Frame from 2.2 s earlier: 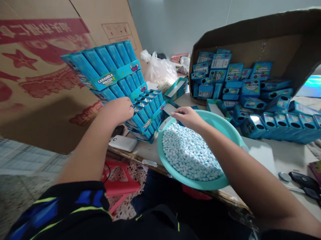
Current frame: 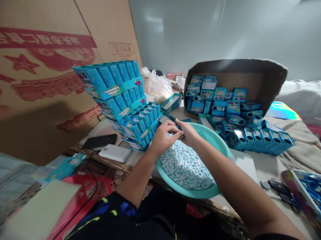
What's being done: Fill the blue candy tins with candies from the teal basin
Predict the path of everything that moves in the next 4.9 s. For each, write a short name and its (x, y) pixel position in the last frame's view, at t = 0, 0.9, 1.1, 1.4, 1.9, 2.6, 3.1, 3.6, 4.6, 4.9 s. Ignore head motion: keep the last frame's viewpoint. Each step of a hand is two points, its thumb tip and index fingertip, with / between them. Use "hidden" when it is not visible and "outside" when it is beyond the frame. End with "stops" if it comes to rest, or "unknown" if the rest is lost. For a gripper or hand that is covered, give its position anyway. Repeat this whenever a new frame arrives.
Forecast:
left hand: (183, 131)/(180, 134) (135, 115)/(135, 118) (136, 116)/(138, 114) (137, 117)/(141, 114) (137, 117)/(139, 117) (177, 134)/(177, 131) (154, 109)/(155, 109) (142, 114)/(142, 114) (178, 132)/(179, 130) (163, 116)/(165, 115)
right hand: (174, 120)/(174, 126) (178, 116)/(180, 123) (178, 118)/(179, 124) (176, 117)/(178, 125) (176, 120)/(176, 126) (176, 121)/(176, 126) (179, 120)/(178, 124) (176, 120)/(176, 125) (175, 114)/(171, 130) (174, 113)/(163, 123)

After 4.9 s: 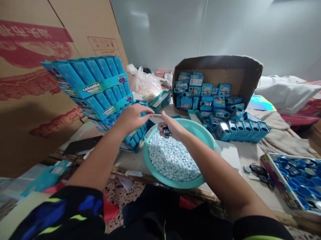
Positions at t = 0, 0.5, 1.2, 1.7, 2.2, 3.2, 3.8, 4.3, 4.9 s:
left hand: (151, 113)/(153, 112) (135, 107)/(135, 102) (173, 128)/(173, 125) (164, 128)/(164, 130) (141, 99)/(139, 98) (149, 97)/(143, 95) (151, 103)/(150, 102) unknown
right hand: (161, 110)/(151, 120) (160, 113)/(154, 121) (172, 109)/(165, 120) (167, 111)/(158, 125) (169, 108)/(159, 119) (168, 107)/(157, 122) (170, 109)/(158, 120) (164, 120)/(163, 125) (158, 122)/(160, 128)

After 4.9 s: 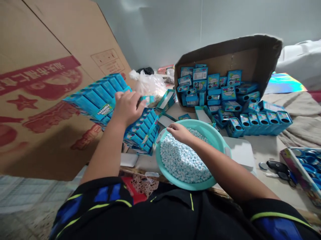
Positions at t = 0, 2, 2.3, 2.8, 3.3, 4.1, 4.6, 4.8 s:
blue candy tin: (235, 127) (234, 124) (245, 120) (248, 137) (248, 137) (248, 137) (195, 134) (186, 136)
empty teal display tray: (140, 102) (135, 117) stops
right hand: (165, 128)/(168, 133) (235, 129)/(237, 128) (243, 127)/(243, 125) (262, 147)/(268, 141) (285, 173)/(281, 170) (248, 150)/(266, 135) (200, 142)/(197, 127) (193, 146)/(197, 131)

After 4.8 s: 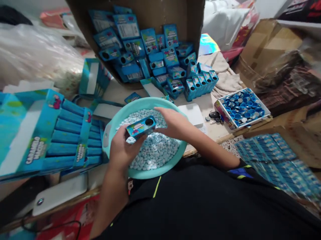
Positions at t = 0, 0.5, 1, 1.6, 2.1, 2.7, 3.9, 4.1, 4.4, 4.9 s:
blue candy tin: (141, 127) (144, 129) (144, 133) (150, 135) (152, 134) (141, 130) (141, 127) (172, 101) (191, 107) (189, 107)
handful of white and blue candies: hidden hidden (162, 131) (151, 123) (149, 128) hidden hidden hidden hidden hidden
left hand: (147, 135)/(136, 128) (146, 137)/(134, 119) (145, 140)/(142, 128) (152, 141)/(149, 129) (153, 140)/(149, 127) (145, 134)/(139, 123) (144, 137)/(128, 126) (149, 136)/(140, 128) (156, 145)/(154, 133) (157, 139)/(155, 138)
right hand: (154, 134)/(152, 116) (153, 160)/(159, 140) (153, 135)/(155, 135) (145, 114)/(147, 114) (150, 119)/(148, 121) (141, 126)/(140, 129) (142, 132)/(140, 118) (171, 111)/(176, 97) (192, 108)/(198, 102) (215, 115)/(215, 113)

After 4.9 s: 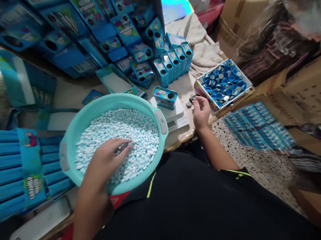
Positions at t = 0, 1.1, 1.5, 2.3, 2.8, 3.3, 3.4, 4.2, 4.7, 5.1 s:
blue candy tin: (165, 98) (164, 95) (148, 115) (147, 118) (165, 100) stops
left hand: (132, 146)/(132, 143) (129, 147)/(132, 144) (133, 150)/(134, 141) (133, 151)/(135, 141) (135, 151)/(131, 137) (134, 149)/(133, 141) (134, 148)/(133, 142) (129, 146)/(129, 144) (131, 145)/(133, 142) (162, 100)/(163, 102)
right hand: (194, 103)/(194, 99) (171, 104)/(170, 94) (157, 120)/(136, 118) (153, 121)/(136, 119) (171, 110)/(175, 98) (176, 110)/(185, 89) (180, 107)/(188, 89) (184, 100)/(182, 101) (186, 98)/(183, 102) (190, 98)/(189, 102)

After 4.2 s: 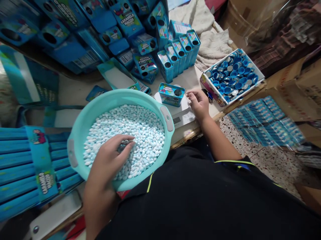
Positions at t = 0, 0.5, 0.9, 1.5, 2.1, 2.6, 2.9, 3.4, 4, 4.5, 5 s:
left hand: (133, 142)/(134, 140) (135, 142)/(138, 138) (167, 95)/(168, 97) (179, 93)/(181, 88) (144, 112)/(142, 108) (148, 135)/(148, 134) (145, 126)/(146, 125) (177, 92)/(178, 91) (170, 87)/(173, 85) (137, 126)/(131, 128) (135, 128)/(130, 131)
right hand: (189, 94)/(187, 95) (191, 93)/(188, 96) (196, 92)/(194, 96) (195, 91)/(194, 96) (196, 90)/(194, 96) (200, 89)/(197, 95) (199, 89)/(197, 94) (200, 89)/(197, 94) (200, 88)/(197, 94) (200, 88)/(197, 94) (198, 93)/(195, 93)

